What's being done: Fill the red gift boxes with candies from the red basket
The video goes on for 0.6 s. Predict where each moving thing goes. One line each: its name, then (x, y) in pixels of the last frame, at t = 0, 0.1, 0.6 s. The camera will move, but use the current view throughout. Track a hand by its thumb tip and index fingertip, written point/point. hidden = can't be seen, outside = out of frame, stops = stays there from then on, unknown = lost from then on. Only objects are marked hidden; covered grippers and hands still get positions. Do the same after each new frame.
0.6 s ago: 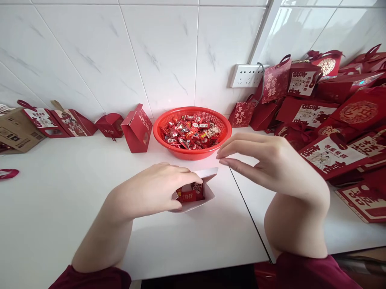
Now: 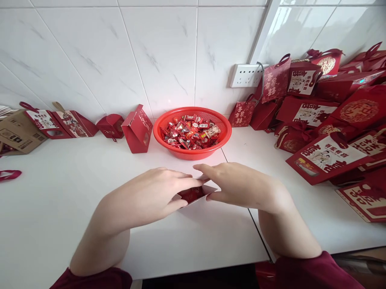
open red gift box with white interior: (194, 195) (193, 197) (195, 204)
left hand: (187, 199)/(204, 193) (183, 203)/(205, 191) (184, 214)/(209, 199)
right hand: (207, 196)/(194, 175) (206, 199)/(198, 178) (218, 192)/(214, 190)

